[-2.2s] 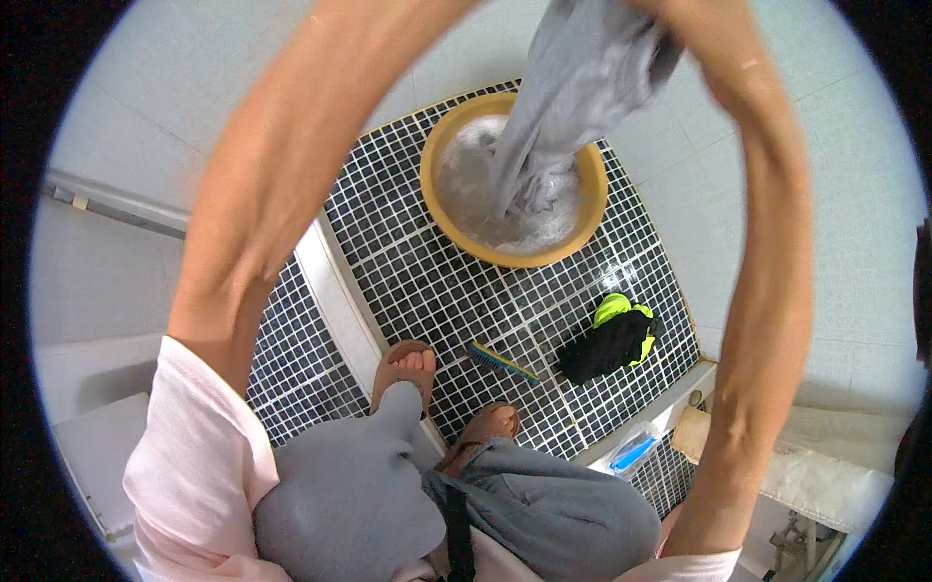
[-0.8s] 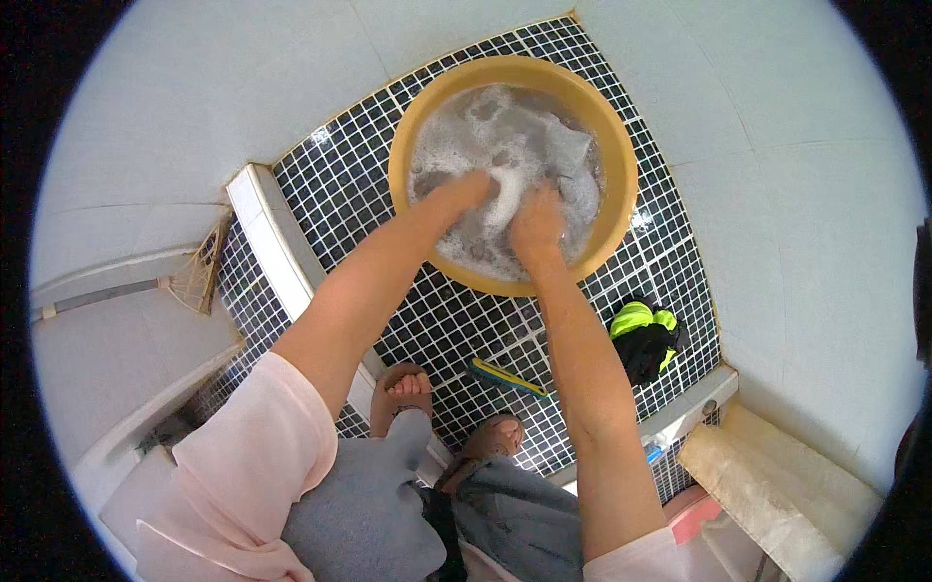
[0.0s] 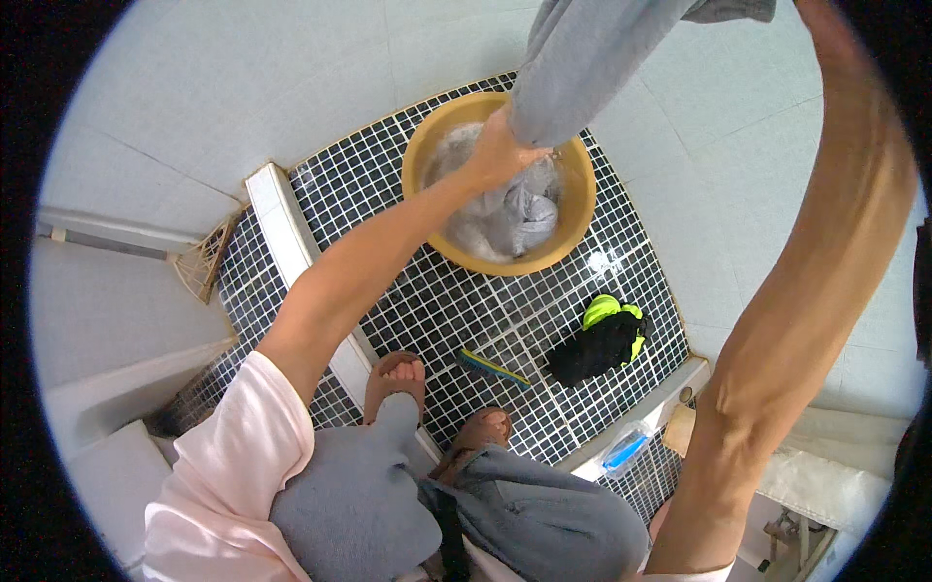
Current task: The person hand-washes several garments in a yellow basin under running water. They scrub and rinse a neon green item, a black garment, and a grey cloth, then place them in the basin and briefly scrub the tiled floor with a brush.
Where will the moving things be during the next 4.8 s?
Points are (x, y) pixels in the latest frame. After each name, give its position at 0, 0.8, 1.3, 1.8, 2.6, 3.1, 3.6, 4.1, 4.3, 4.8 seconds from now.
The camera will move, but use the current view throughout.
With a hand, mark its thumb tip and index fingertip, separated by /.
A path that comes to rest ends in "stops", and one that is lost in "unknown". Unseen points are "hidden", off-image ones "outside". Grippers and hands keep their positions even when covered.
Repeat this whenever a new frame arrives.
grey cloth: (568, 87) (496, 215) (489, 219) (500, 198) (523, 155) (485, 220) (483, 232) (489, 223) (502, 207) (562, 130)
left hand: (553, 159)/(535, 105) (484, 205)/(494, 178) (469, 215)/(469, 206) (473, 200)/(477, 168) (569, 105)/(596, 30) (471, 219)/(487, 184) (471, 222)/(475, 205) (473, 218)/(484, 200) (486, 205)/(498, 188) outside

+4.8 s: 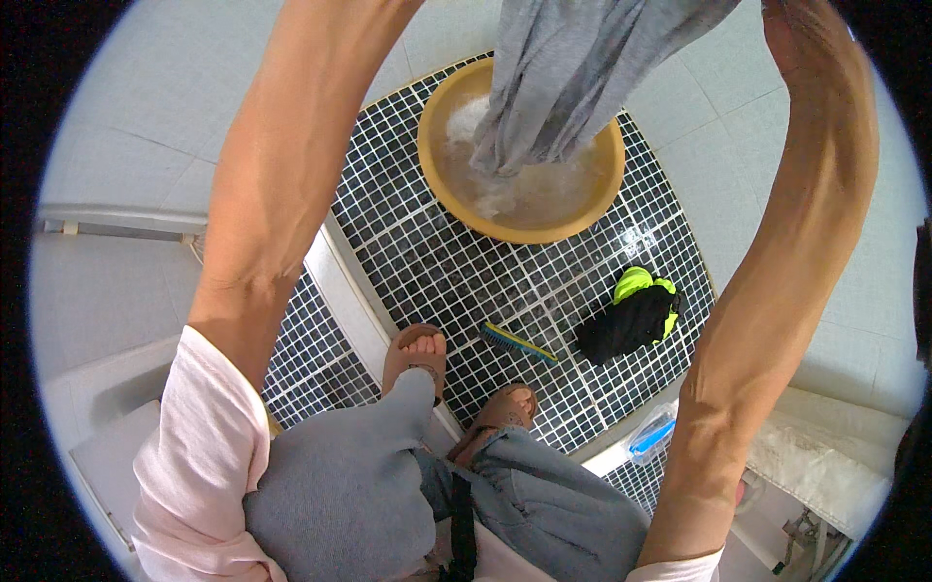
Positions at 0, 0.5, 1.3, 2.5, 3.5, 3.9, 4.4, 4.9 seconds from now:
grey cloth: (571, 65) (544, 154) (510, 204) (579, 79) (512, 208) (520, 167) (584, 86) (522, 49)
left hand: outside (548, 127)/(570, 90) (492, 201)/(499, 182) unknown

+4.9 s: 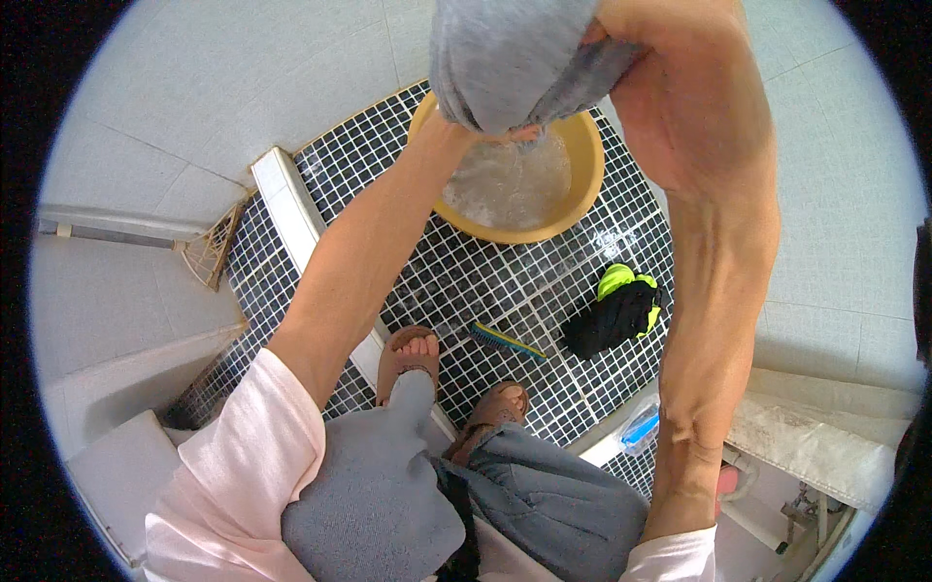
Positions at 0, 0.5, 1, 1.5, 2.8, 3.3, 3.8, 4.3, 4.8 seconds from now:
grey cloth: (517, 61) (530, 150) (533, 162) (539, 159) (548, 147) (530, 168) (560, 142) (547, 154) (537, 178)
left hand: (501, 55)/(547, 65) (476, 126)/(500, 130) (497, 122)/(527, 139) (551, 203)/(519, 135) (571, 176)/(558, 147) (547, 176)/(535, 158) (542, 101)/(597, 123) (596, 131)/(585, 122) (556, 194)/(533, 157)
right hand: outside (605, 93)/(594, 99) (597, 96)/(566, 93) (545, 107)/(554, 121) (564, 78)/(556, 82) (551, 106)/(564, 112) (628, 67)/(603, 55) (573, 74)/(579, 75) (559, 126)/(559, 126)

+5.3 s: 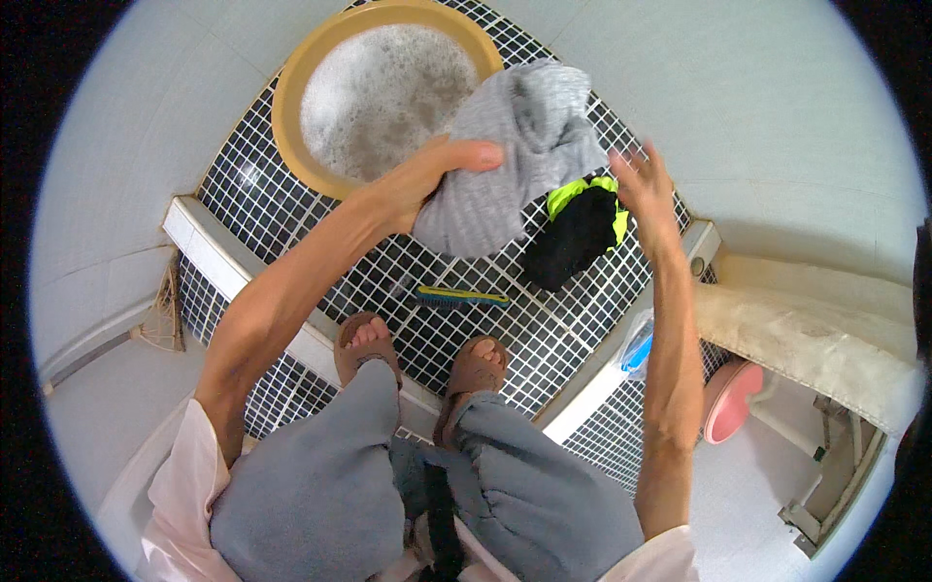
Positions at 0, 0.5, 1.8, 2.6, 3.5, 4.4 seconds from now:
grey cloth: (513, 153) (402, 135) (211, 216) (165, 283) (176, 289) (190, 271)
black and neon green clothing: (577, 231) (574, 224) (294, 106) (201, 172) (219, 182) (251, 170)
yellow plastic basin: (387, 100) (387, 100) (387, 100) (378, 98) (485, 98) (475, 3)
left hand: (495, 150)/(513, 147) (344, 110)/(445, 98) (197, 155)/(228, 100) (182, 234)/(177, 205) (184, 243)/(170, 216) (184, 239)/(169, 213)
right hand: (612, 164)/(639, 146) (583, 215)/(617, 214) outside (440, 74)/(442, 82) (542, 19)/(547, 38) outside

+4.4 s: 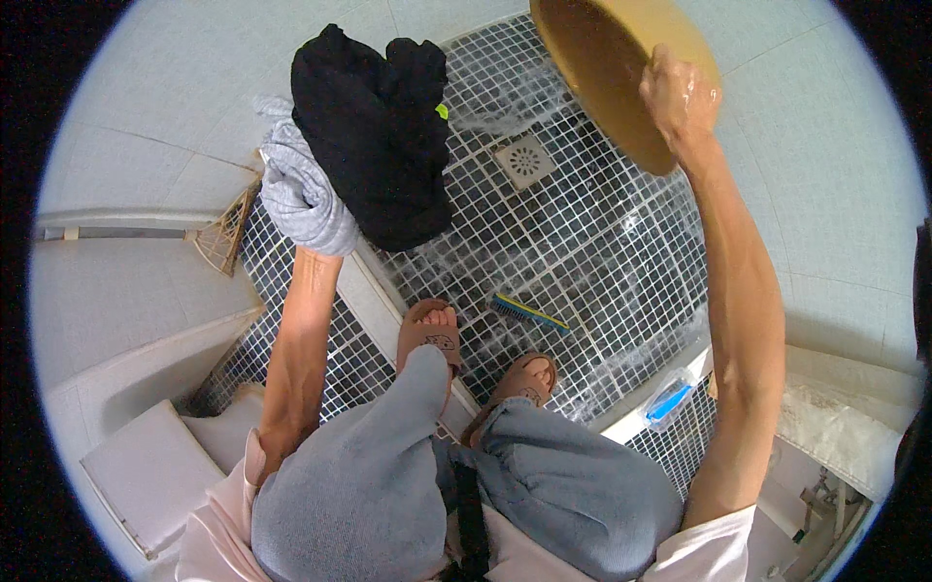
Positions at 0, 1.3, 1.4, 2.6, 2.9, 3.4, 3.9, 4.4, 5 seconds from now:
grey cloth: (303, 192) (489, 62) stops
black and neon green clothing: (376, 134) (472, 105) stops
yellow plastic basin: (623, 70) (505, 93) stops
left hand: (307, 161)/(301, 131) outside/(450, 15) outside unknown
right hand: (652, 73)/(660, 73) (547, 164)/(548, 161) (548, 163)/(551, 160) (593, 224)/(592, 236) (631, 169)/(626, 174) (457, 24)/(463, 40) (470, 23)/(463, 44) (505, 51)/(477, 58) (490, 120)/(493, 107)

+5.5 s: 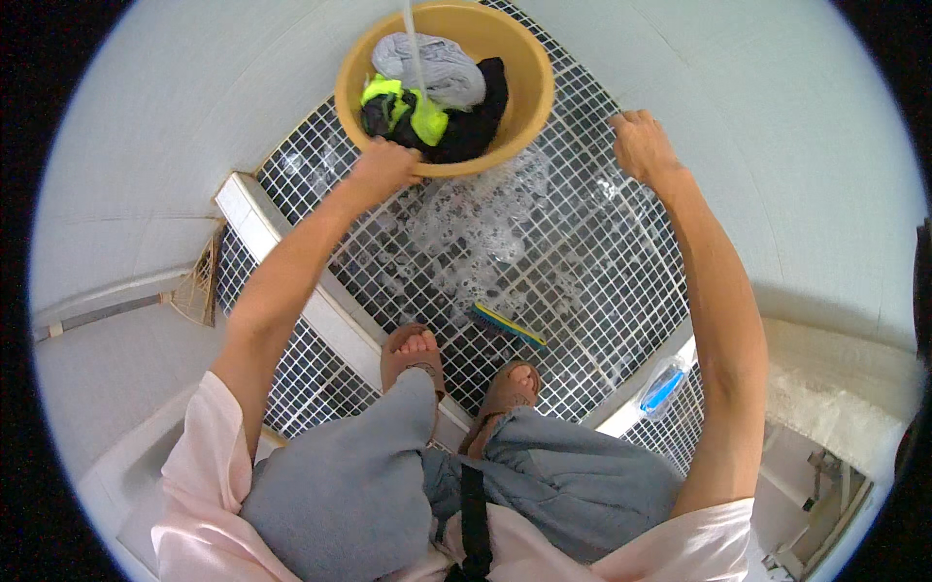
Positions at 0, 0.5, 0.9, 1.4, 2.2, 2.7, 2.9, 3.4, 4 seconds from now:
yellow plastic basin: (444, 87) (422, 84) (421, 84) (420, 90) (419, 89) (419, 90) (421, 88) (417, 92) (412, 92)
blue and yellow scrub brush: (507, 324) (507, 324) (507, 324) (507, 324) (507, 324) (493, 322) (510, 311) (612, 302) (625, 310)
left hand: (413, 183)/(404, 168) (350, 161)/(358, 146) (355, 174)/(374, 137) (423, 136)/(415, 107) (418, 155)/(419, 128) (420, 154)/(420, 126) (420, 153)/(420, 126) (413, 150)/(417, 124) (405, 148)/(410, 123)
right hand: (622, 140)/(618, 128) (671, 232)/(669, 228) (665, 209)/(661, 207) (657, 213)/(653, 209) (665, 233)/(664, 231) (493, 336)/(500, 322) (506, 323)/(518, 309) (617, 289)/(613, 292) (630, 296)/(623, 299)

